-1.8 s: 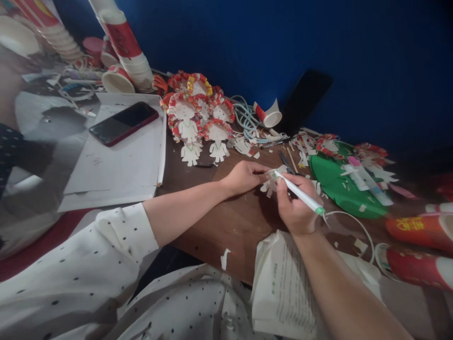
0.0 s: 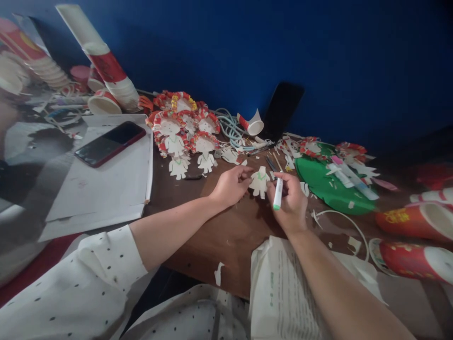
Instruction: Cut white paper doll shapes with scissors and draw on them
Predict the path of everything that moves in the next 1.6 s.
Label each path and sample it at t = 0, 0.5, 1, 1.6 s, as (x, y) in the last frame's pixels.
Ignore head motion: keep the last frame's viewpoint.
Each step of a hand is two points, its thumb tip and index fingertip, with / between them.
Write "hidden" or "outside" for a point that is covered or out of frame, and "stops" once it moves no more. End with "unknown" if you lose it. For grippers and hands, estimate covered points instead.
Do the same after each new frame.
white marker with green end: (278, 194) (286, 194) (287, 196) (291, 198)
white paper doll cutout with green markings: (260, 181) (253, 188) stops
left hand: (251, 178)/(254, 170) (242, 183)/(246, 173) (254, 210)/(250, 211) (255, 207)/(252, 208)
right hand: (269, 182)/(275, 173) (275, 182)/(281, 173) (276, 183)/(276, 174) (278, 185)/(275, 175)

